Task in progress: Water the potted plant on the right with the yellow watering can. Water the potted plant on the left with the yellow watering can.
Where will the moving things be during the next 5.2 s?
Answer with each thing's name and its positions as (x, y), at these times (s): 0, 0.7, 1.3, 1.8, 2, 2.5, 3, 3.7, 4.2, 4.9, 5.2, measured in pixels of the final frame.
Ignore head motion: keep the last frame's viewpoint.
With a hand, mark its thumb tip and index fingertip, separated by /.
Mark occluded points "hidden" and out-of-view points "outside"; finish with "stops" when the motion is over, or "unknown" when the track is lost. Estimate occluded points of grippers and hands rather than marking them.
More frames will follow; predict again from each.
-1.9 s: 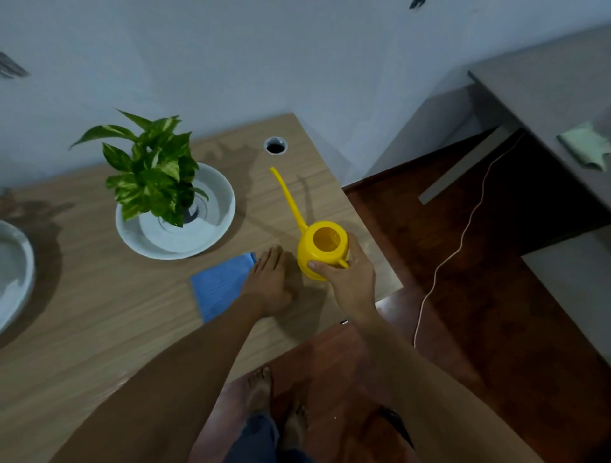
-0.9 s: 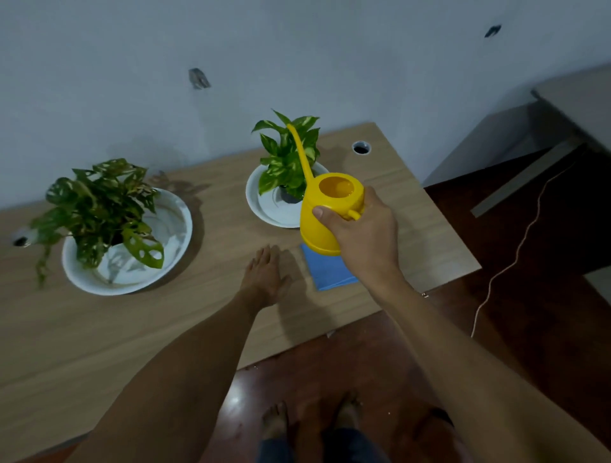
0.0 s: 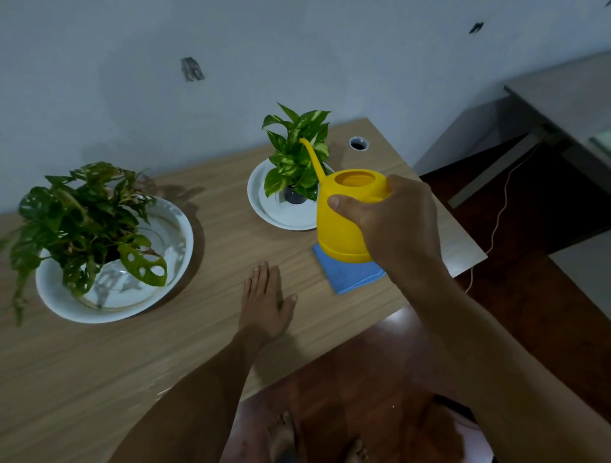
yellow watering can: (350, 212) (356, 197) (365, 211) (377, 202) (371, 201) (381, 217) (388, 204) (381, 220) (383, 208) (386, 213) (381, 210)
left hand: (293, 295)/(272, 266) (293, 293)/(272, 265) (293, 293)/(271, 266) (293, 294)/(271, 265) (293, 294)/(272, 265) (294, 294)/(271, 266) (293, 293)/(271, 266) (293, 294)/(271, 266) (293, 293)/(271, 265) (293, 295)/(271, 266) (277, 299)/(245, 272)
right hand: (331, 191)/(365, 195) (336, 172)/(371, 178) (343, 188)/(378, 191) (357, 182)/(392, 183) (350, 182)/(385, 180) (358, 199)/(392, 201) (367, 187)/(404, 182) (358, 205)/(395, 204) (363, 191)/(398, 186) (362, 197)/(399, 190) (364, 196)/(385, 176)

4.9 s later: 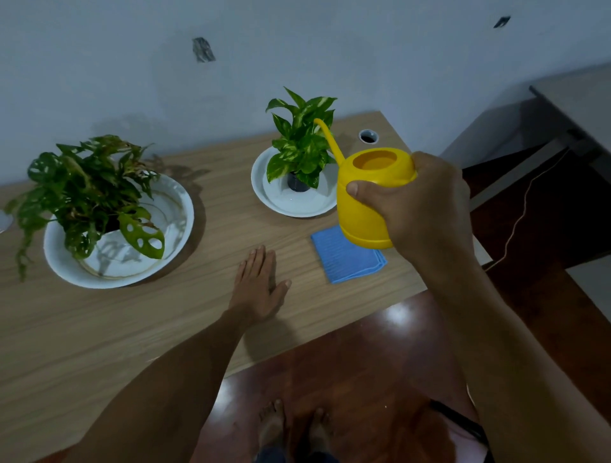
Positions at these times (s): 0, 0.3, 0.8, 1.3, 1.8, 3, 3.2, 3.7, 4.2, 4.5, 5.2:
yellow watering can: (373, 195) (367, 190) (178, 206) (88, 252) (77, 233) (86, 219) (62, 223) (68, 247) (88, 224) (61, 223) (90, 240)
left hand: (287, 279)/(268, 250) (269, 281)/(242, 253) (175, 315)/(138, 297) (145, 331)/(108, 315) stops
right hand: (349, 175)/(390, 173) (349, 173)/(375, 156) (141, 197)/(201, 184) (28, 254)/(89, 210) (18, 233)/(90, 202) (23, 218)/(105, 188) (2, 222)/(82, 193) outside/(78, 209) (30, 225)/(107, 192) outside/(82, 190) (28, 245)/(101, 205)

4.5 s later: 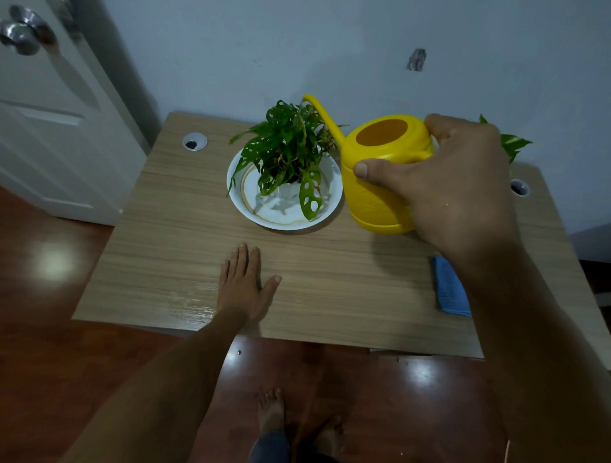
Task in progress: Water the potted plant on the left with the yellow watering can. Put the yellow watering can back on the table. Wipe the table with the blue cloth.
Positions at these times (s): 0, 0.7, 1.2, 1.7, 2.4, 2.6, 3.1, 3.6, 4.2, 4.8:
yellow watering can: (383, 172) (388, 192) (379, 175) (388, 194) (354, 213) (373, 215) (528, 263) (579, 297) (556, 298) (558, 298)
left hand: (276, 274)/(251, 246) (276, 273)/(252, 246) (276, 273)/(251, 246) (276, 273)/(251, 247) (287, 271)/(263, 243) (311, 269)/(291, 239) (435, 301)/(416, 269) (529, 315)/(505, 277) (529, 318)/(513, 280) (453, 269)/(439, 264)
right hand: (354, 155)/(403, 153) (358, 179)/(400, 169) (349, 160)/(396, 153) (356, 182)/(399, 165) (347, 211)/(371, 189) (373, 219)/(399, 196) (548, 275)/(586, 253) (605, 311)/outside (578, 306)/(603, 299) (509, 280)/(511, 262)

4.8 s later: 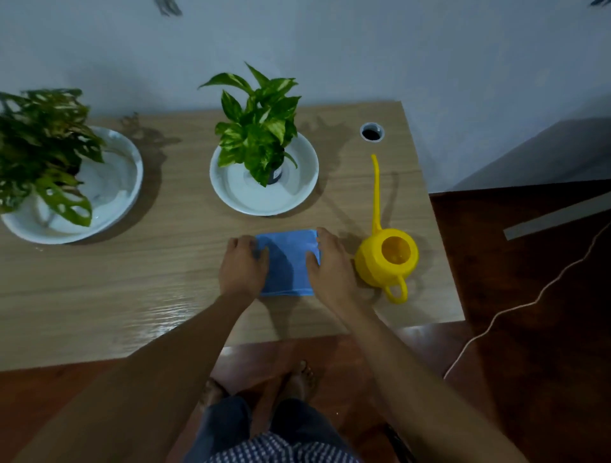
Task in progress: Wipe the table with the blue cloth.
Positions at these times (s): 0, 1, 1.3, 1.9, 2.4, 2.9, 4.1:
blue cloth: (287, 263) (237, 256) (182, 260) (184, 247) (196, 189) (190, 213) (195, 188)
left hand: (264, 248)/(255, 244) (204, 269)/(206, 265) (145, 248)/(152, 244) (117, 270)/(117, 256) (125, 274)/(116, 247) stops
right hand: (309, 252)/(319, 229) (251, 230)/(254, 226) (195, 226)/(199, 222) (157, 253)/(166, 233) (160, 186)/(182, 166) (155, 213)/(168, 191) (167, 189)/(174, 169)

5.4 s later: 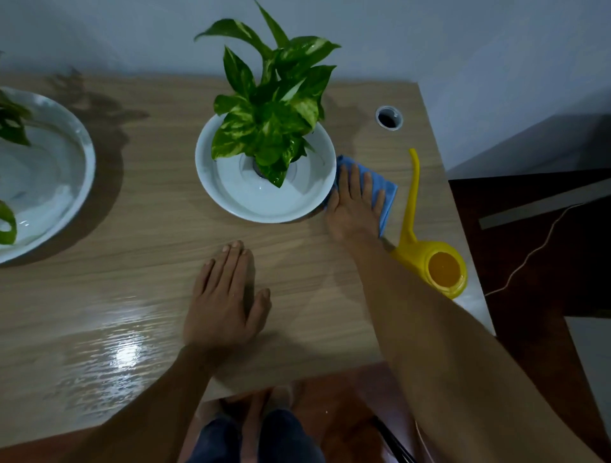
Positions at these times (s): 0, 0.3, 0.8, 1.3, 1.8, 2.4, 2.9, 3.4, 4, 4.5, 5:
blue cloth: (363, 194) (365, 157) (360, 200) (201, 275) (25, 313) outside outside outside outside outside outside
left hand: (260, 291)/(240, 252) (260, 289)/(239, 251) (259, 293)/(242, 253) (54, 347)/(34, 302) outside outside outside outside outside outside outside
right hand: (336, 189)/(349, 168) (340, 152)/(349, 132) (333, 196)/(345, 175) (160, 275)/(187, 243) outside outside outside outside outside outside outside

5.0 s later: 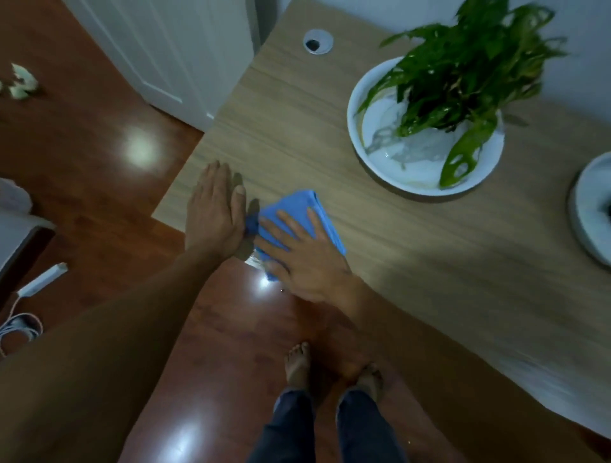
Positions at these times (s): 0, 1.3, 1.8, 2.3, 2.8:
blue cloth: (296, 235) (580, 333) (601, 343) outside outside
left hand: (236, 188)/(222, 169) (527, 295)/(510, 257) (568, 316)/(545, 275) outside outside
right hand: (269, 261)/(260, 235) (543, 332)/(546, 298) (563, 346)/(568, 312) outside outside

